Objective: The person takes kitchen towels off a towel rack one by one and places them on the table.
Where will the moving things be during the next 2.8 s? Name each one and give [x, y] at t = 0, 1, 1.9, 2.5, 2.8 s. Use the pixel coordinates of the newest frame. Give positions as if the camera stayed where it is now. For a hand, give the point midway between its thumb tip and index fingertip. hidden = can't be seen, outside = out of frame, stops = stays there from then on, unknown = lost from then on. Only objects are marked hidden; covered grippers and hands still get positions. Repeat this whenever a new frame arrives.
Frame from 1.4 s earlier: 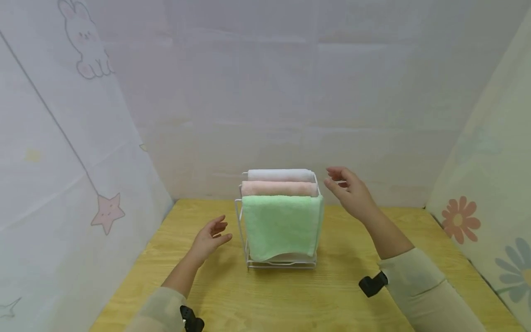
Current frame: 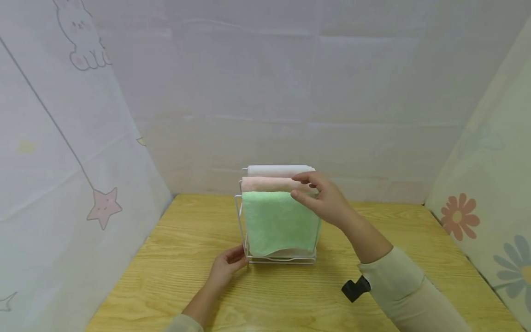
right hand: [285, 188] [269, 194] [269, 202] [269, 196] [268, 188]

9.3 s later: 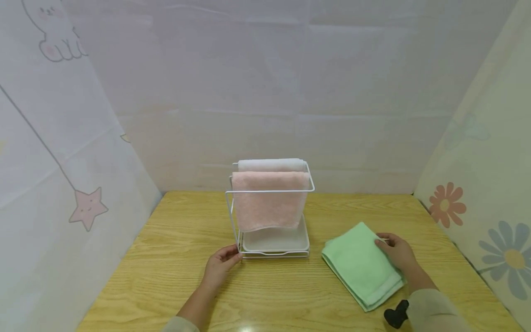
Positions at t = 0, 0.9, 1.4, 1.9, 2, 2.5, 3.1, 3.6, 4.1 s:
green towel: [364, 265] [364, 265] [367, 264] [367, 258] [368, 256] [376, 246] [380, 246] [380, 245] [385, 231]
right hand: [370, 238] [363, 243] [342, 253] [343, 252] [345, 252] [357, 250] [348, 247] [337, 258] [353, 251]

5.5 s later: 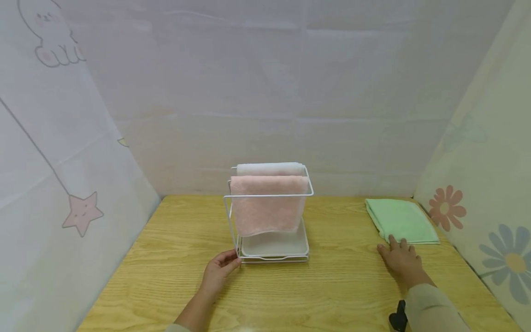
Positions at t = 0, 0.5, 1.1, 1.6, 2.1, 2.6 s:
right hand: [377, 239] [373, 227] [349, 190] [327, 172] [308, 167] [285, 168]

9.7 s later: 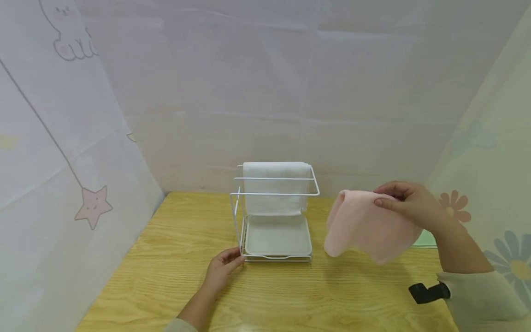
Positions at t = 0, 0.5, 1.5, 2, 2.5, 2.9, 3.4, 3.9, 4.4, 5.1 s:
pink towel: [372, 225] [367, 249] [358, 261] [354, 270] [352, 274] [352, 274] [352, 275] [353, 274] [354, 262] [353, 255]
right hand: [368, 199] [362, 224] [348, 228] [345, 235] [344, 240] [345, 241] [347, 245] [340, 261] [335, 258] [334, 252]

